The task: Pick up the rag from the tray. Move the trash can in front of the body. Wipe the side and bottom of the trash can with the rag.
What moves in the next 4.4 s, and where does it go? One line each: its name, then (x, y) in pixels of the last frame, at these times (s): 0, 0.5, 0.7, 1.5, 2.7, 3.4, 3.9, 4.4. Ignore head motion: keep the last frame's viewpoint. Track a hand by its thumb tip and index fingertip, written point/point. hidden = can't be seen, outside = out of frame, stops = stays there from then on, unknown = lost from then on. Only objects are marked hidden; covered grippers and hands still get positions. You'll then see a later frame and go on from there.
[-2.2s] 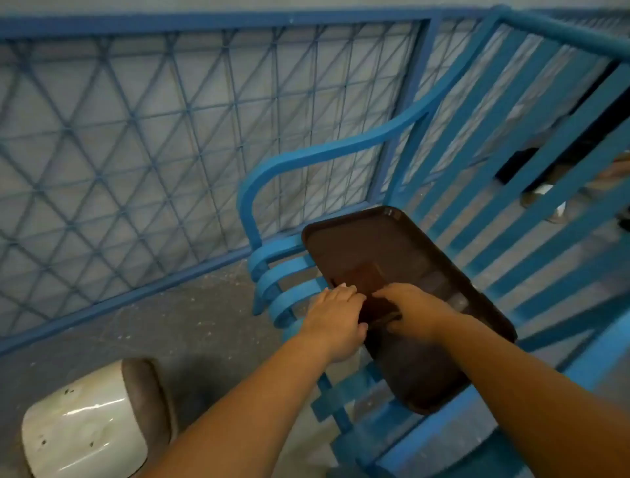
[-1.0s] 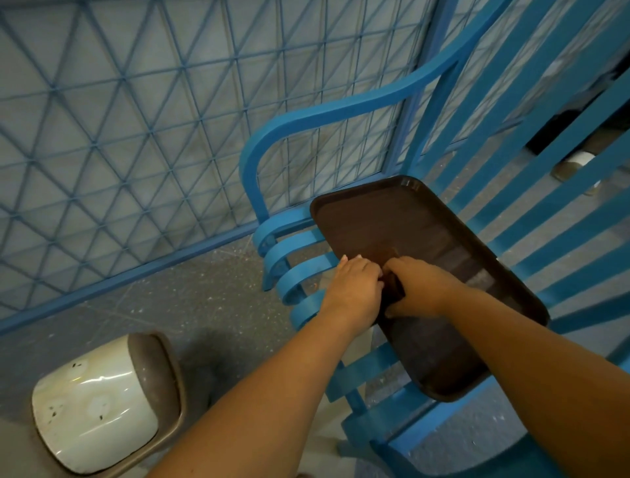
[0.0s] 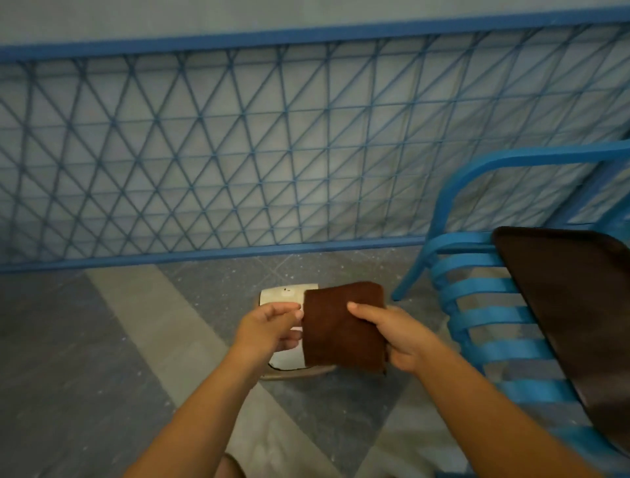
dark brown rag: (344, 327) (367, 365) (372, 381) (346, 385) (315, 368) (310, 388) (323, 363) (322, 369)
small tan trash can with a cream swing lid: (292, 332) (292, 332) (292, 330) (280, 340) (276, 329) stops
left hand: (301, 312)/(301, 308) (281, 371)/(276, 377) (304, 365)/(306, 371) (268, 377)/(253, 372) (305, 359)/(299, 313) (295, 361)/(300, 311) (299, 361)/(299, 309) (301, 361)/(301, 308)
right hand: (344, 310)/(342, 311) (366, 352)/(372, 366) (372, 368)/(376, 376) (343, 371)/(352, 371) (313, 375)/(319, 344) (313, 380)/(312, 361) (328, 344)/(325, 346) (327, 344)/(325, 347)

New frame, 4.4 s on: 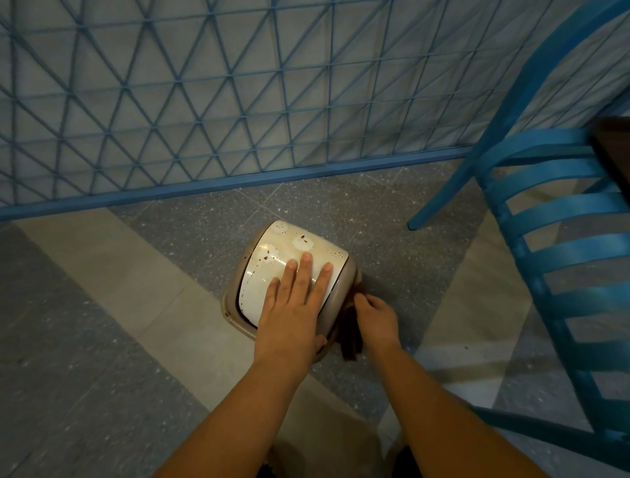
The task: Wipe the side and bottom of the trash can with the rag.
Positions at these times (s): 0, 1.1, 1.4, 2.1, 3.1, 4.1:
dark brown rag: (349, 327) (358, 305) (342, 333) (340, 329) (351, 305) (361, 357)
left hand: (325, 324)/(323, 258) (328, 329)/(324, 261) (328, 326)/(323, 261) (326, 325)/(324, 260) (331, 326)/(325, 261) (328, 311)/(324, 233)
right hand: (354, 297)/(350, 299) (360, 280)/(356, 287) (348, 310)/(343, 309) (349, 311)/(344, 302) (351, 314)/(345, 299) (370, 345)/(366, 336)

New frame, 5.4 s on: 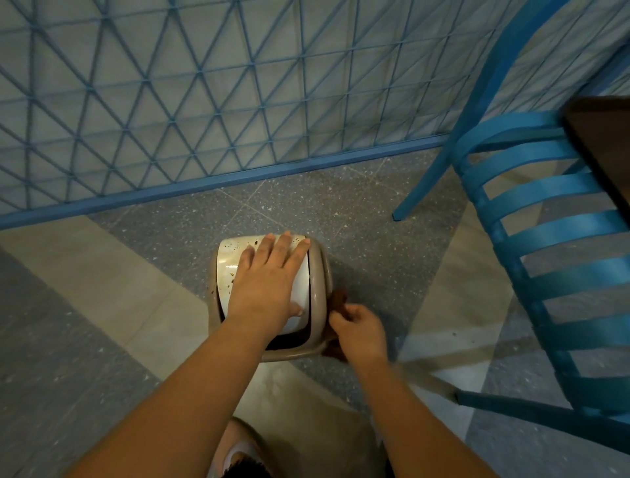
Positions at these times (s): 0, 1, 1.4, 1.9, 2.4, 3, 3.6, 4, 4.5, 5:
dark brown rag: (336, 324) (336, 316) (315, 367) (338, 313) (328, 287) (327, 295) (331, 328) (332, 354) (328, 317) (303, 361)
small tan trash can with a cream swing lid: (270, 297) (269, 298) (271, 298) (264, 304) (263, 306) (262, 307) (265, 305) (260, 312) (252, 312) (252, 313)
left hand: (305, 299)/(304, 230) (305, 299)/(304, 230) (305, 298)/(304, 229) (301, 276)/(292, 228) (301, 282)/(300, 236) (302, 281)/(298, 234) (300, 281)/(296, 234) (295, 281)/(282, 235) (300, 274)/(311, 261) (300, 269)/(304, 262)
right hand: (330, 315)/(333, 313) (332, 302)/(327, 303) (330, 337)/(322, 338) (340, 301)/(338, 297) (335, 289)/(334, 276) (330, 303)/(329, 284) (332, 338)/(330, 319) (338, 353)/(333, 339) (333, 299)/(334, 290) (309, 331)/(317, 331)

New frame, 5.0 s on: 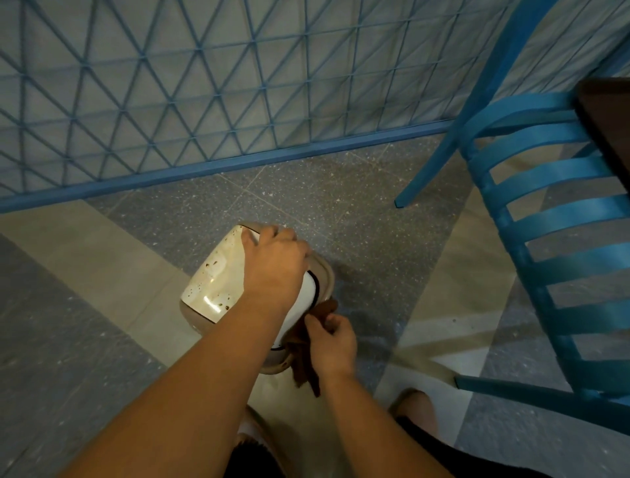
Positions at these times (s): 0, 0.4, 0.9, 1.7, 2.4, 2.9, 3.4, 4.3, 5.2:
dark brown rag: (305, 345) (308, 360) (330, 315) (321, 281) (330, 335) (332, 335) (339, 294) (315, 352) (319, 316)
small tan trash can with a cream swing lid: (255, 297) (255, 304) (259, 308) (259, 304) (262, 305) (262, 304) (260, 303) (268, 302) (258, 293)
left hand: (303, 254)/(307, 247) (286, 254)/(292, 246) (292, 290)/(257, 220) (297, 342)/(252, 242) (301, 339)/(254, 244) (302, 338)/(254, 243) (301, 332)/(237, 247) (300, 329)/(235, 249) (290, 314)/(224, 256)
right hand: (311, 315)/(319, 316) (310, 332)/(312, 336) (331, 295)/(324, 297) (319, 281)/(325, 280) (337, 319)/(333, 312) (336, 318)/(332, 317) (344, 278)/(339, 283) (324, 325)/(319, 326) (318, 299)/(312, 303)

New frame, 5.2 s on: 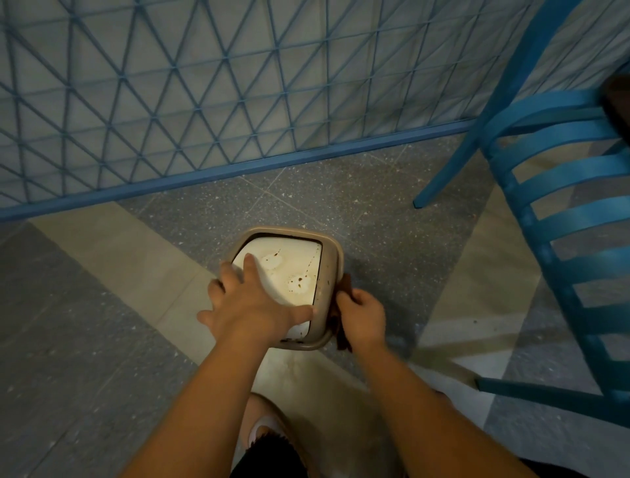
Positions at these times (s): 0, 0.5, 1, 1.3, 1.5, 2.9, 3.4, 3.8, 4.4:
dark brown rag: (341, 311) (337, 325) (342, 317) (331, 341) (331, 338) (311, 354) (327, 335) (337, 316) (336, 314)
left hand: (314, 309)/(250, 253) (317, 305)/(249, 253) (318, 304)/(248, 253) (319, 302)/(247, 255) (319, 298)/(241, 257) (331, 287)/(318, 232) stops
right hand: (339, 295)/(334, 299) (335, 310)/(333, 314) (339, 296)/(333, 298) (335, 321)/(329, 321) (337, 316)/(329, 319) (320, 328)/(321, 326) (333, 310)/(342, 310) (341, 296)/(351, 297) (340, 296)/(352, 294)

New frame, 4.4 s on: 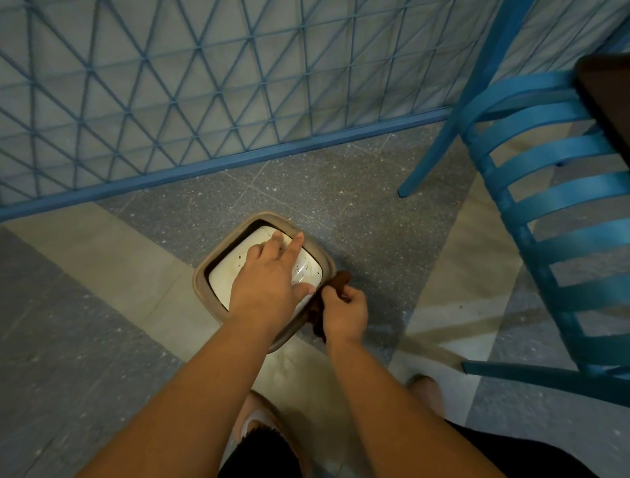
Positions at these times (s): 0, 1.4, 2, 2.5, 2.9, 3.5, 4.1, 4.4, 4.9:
dark brown rag: (322, 306) (312, 331) (351, 317) (344, 310) (348, 340) (329, 327) (313, 284) (313, 331) (322, 310)
small tan trash can with a cream swing lid: (264, 281) (263, 283) (269, 287) (271, 286) (270, 289) (272, 292) (256, 284) stops
left hand: (314, 277)/(299, 224) (316, 266)/(292, 219) (306, 330)/(288, 269) (305, 327)/(289, 272) (305, 340)/(272, 270) (252, 346)/(253, 322) (287, 329)/(296, 320) (292, 315)/(300, 303) (297, 315)/(305, 303)
right hand: (325, 287)/(337, 285) (317, 302)/(314, 302) (358, 297)/(360, 293) (342, 299)/(343, 294) (357, 320)/(357, 314) (332, 316)/(340, 302) (314, 286)/(318, 264) (316, 332)/(316, 308) (324, 310)/(320, 288)

